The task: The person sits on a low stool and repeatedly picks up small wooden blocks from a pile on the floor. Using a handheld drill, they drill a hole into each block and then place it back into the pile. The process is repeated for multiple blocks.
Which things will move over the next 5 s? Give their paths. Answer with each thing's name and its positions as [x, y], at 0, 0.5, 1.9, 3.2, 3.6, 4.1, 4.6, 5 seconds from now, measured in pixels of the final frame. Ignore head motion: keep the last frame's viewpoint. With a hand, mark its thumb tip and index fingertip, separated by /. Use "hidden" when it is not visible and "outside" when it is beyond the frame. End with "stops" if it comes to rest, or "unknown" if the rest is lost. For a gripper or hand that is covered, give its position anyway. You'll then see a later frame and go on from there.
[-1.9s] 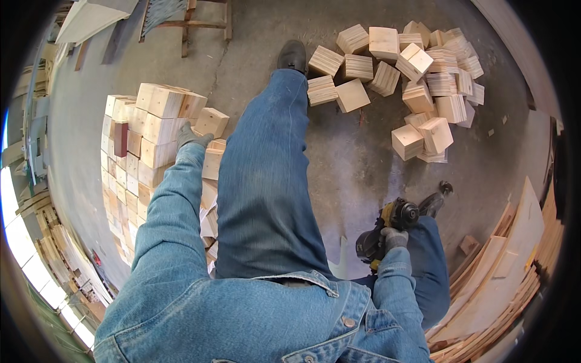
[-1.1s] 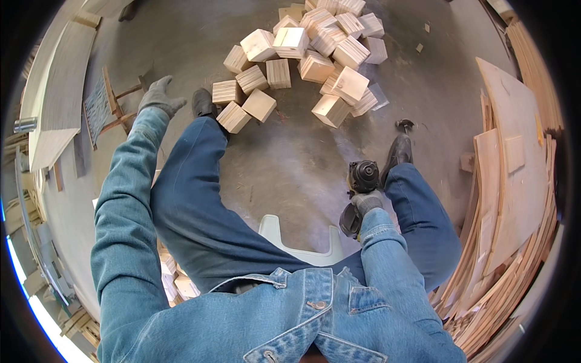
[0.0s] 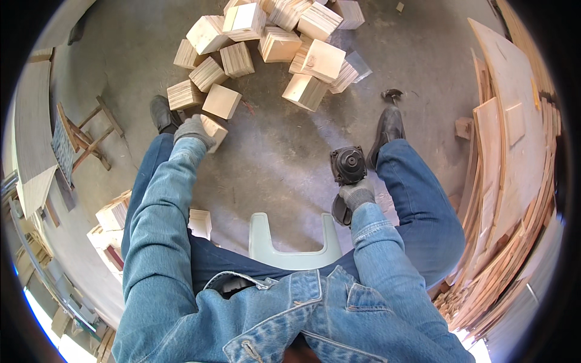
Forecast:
black and yellow nail gun (drill-like power tool): [348, 175] [348, 175] [346, 169] [333, 142] [357, 161] [348, 169] [349, 175] [348, 176]
layered wooden block: [212, 132] [279, 139] [299, 125] stops
left hand: [213, 142]/[197, 122] [274, 143]/[265, 131] [243, 109]/[239, 108] [179, 152]/[166, 127] [189, 153]/[179, 129] [232, 151]/[225, 127] [306, 145]/[293, 117] [309, 146]/[287, 114]
right hand: [344, 190]/[347, 180] [343, 187]/[343, 179] [342, 185]/[346, 176] [322, 165]/[336, 143] [347, 177]/[351, 172] [343, 185]/[345, 179] [344, 185]/[344, 178] [344, 193]/[344, 187]

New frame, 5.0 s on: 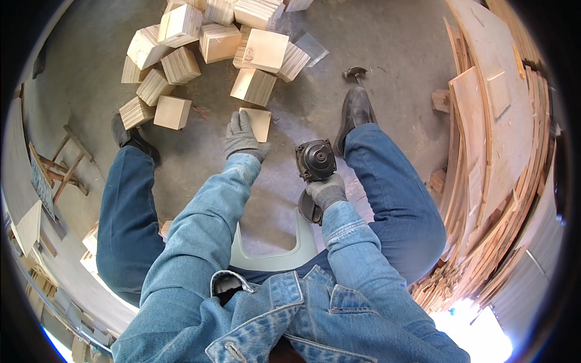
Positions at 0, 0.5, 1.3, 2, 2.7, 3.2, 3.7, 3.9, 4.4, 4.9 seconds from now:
black and yellow nail gun (drill-like power tool): [315, 168] [314, 166] [313, 167] [314, 167] [314, 167] [316, 166] [311, 161] [309, 161] [282, 145] [298, 137]
layered wooden block: [256, 124] [254, 121] [248, 121] [227, 114] [245, 129] stops
left hand: [268, 142]/[240, 112] [247, 138]/[222, 114] [248, 135]/[229, 110] [236, 130]/[206, 107] [238, 137]/[234, 127] [226, 136]/[218, 130] [138, 117]/[136, 103] [98, 167]/[93, 150] [127, 172]/[117, 152] [132, 179]/[119, 154]
right hand: [312, 187]/[313, 179] [312, 185]/[313, 178] [312, 187]/[312, 178] [311, 186]/[313, 177] [312, 182]/[310, 175] [312, 182]/[312, 177] [307, 179]/[309, 170] [303, 181]/[305, 177] [279, 175]/[283, 152] [291, 160]/[294, 158]

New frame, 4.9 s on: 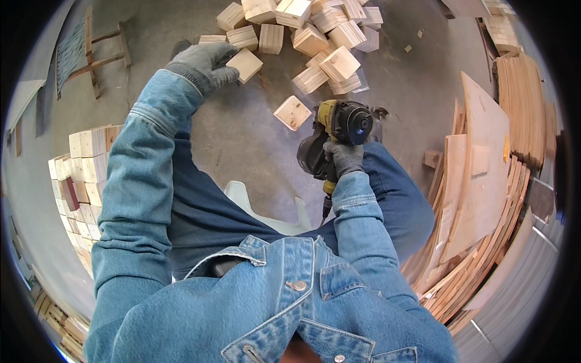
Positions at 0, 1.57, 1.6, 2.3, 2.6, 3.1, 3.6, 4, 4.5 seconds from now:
black and yellow nail gun (drill-like power tool): [339, 130] [320, 168] [321, 167] [322, 155] [325, 152] [332, 158] [332, 160] [332, 161] [329, 157]
layered wooden block: [292, 113] [291, 114] [292, 114] [316, 77] [292, 18] [112, 131] [126, 158] [122, 163] hidden
left hand: [234, 74]/[229, 52] [290, 133]/[276, 99] [291, 133]/[276, 99] [287, 79]/[305, 73] [242, 24]/[266, 19] [111, 135]/[107, 131] [138, 164]/[119, 159] [123, 170]/[100, 174] [122, 140]/[106, 137]
right hand: [326, 145]/[328, 144] [316, 176]/[313, 172] [316, 177]/[314, 173] [314, 169]/[315, 160] [318, 167]/[323, 158] [324, 169]/[326, 168] [325, 171]/[327, 169] [326, 171]/[329, 169] [322, 171]/[324, 167]

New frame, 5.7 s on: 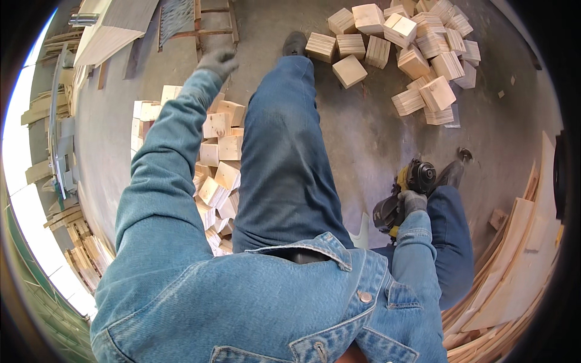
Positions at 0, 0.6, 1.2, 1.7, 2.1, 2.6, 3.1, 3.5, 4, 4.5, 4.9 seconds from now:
layered wooden block: [350, 71] [350, 71] [350, 71] [350, 71] [350, 71] [350, 76] [347, 76] [379, 115] [393, 130] stops
left hand: [236, 62]/[232, 54] [226, 136]/[223, 124] [226, 126]/[221, 116] [287, 31]/[283, 14] [345, 76]/[346, 48] [347, 87]/[342, 58] [348, 87]/[336, 56] [380, 130]/[368, 98] [389, 145]/[378, 117] [378, 108]/[368, 89] [338, 51]/[334, 30]

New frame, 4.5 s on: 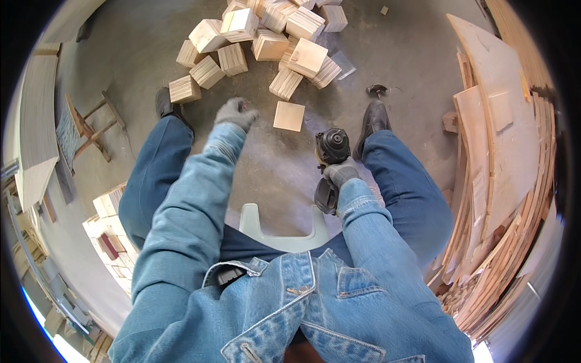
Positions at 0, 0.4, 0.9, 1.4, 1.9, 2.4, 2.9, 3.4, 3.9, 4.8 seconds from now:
black and yellow nail gun (drill-like power tool): [331, 155] [334, 157] [321, 133] [311, 130] [340, 144] [334, 159] [331, 165] stops
layered wooden block: [289, 116] [289, 116] [289, 116] [289, 116] [289, 116] [289, 116] [289, 117] [287, 122] [285, 144] [280, 126]
left hand: [256, 113]/[240, 101] [172, 105]/[162, 86] [188, 103]/[179, 79] [184, 113]/[174, 86] [192, 117]/[184, 92] [235, 133]/[232, 113] [290, 134]/[289, 109] [286, 131]/[293, 111] [278, 146]/[286, 123] [279, 158]/[283, 132]
right hand: [328, 173]/[329, 169] [326, 172]/[327, 168] [314, 160]/[317, 155] [306, 148]/[307, 143] [330, 162]/[334, 156] [329, 175]/[329, 171] stops

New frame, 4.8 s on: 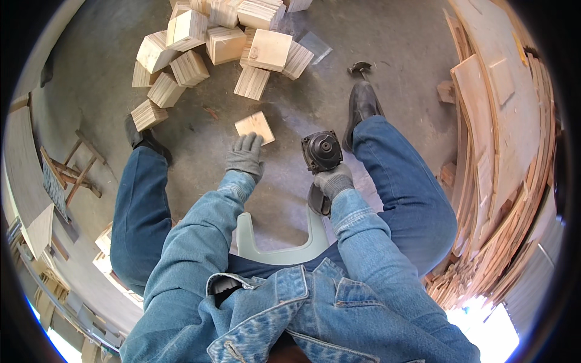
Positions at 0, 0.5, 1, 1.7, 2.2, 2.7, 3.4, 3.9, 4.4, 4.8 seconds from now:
black and yellow nail gun (drill-like power tool): [321, 161] [319, 155] [324, 151] [290, 144] [296, 144] [321, 158] [317, 162] [325, 170] [324, 160] [323, 155]
layered wooden block: [255, 129] [257, 133] [257, 133] [257, 133] [257, 133] [257, 133] [251, 136] [257, 135] [241, 127] [74, 151]
left hand: [261, 164]/[258, 136] [248, 149]/[241, 132] [127, 163]/[114, 143] [149, 183]/[135, 159] [150, 181]/[136, 157] [161, 177]/[151, 152] [240, 154]/[231, 125] [250, 148]/[247, 121] [239, 151]/[221, 116] [87, 171]/[55, 155]
right hand: [316, 175]/[317, 167] [316, 170]/[317, 161] [321, 173]/[319, 167] [290, 169]/[291, 159] [290, 170]/[295, 149] [321, 174]/[321, 162] [324, 165]/[318, 156] [320, 178]/[317, 168] [320, 168]/[317, 161] [320, 169]/[321, 168]

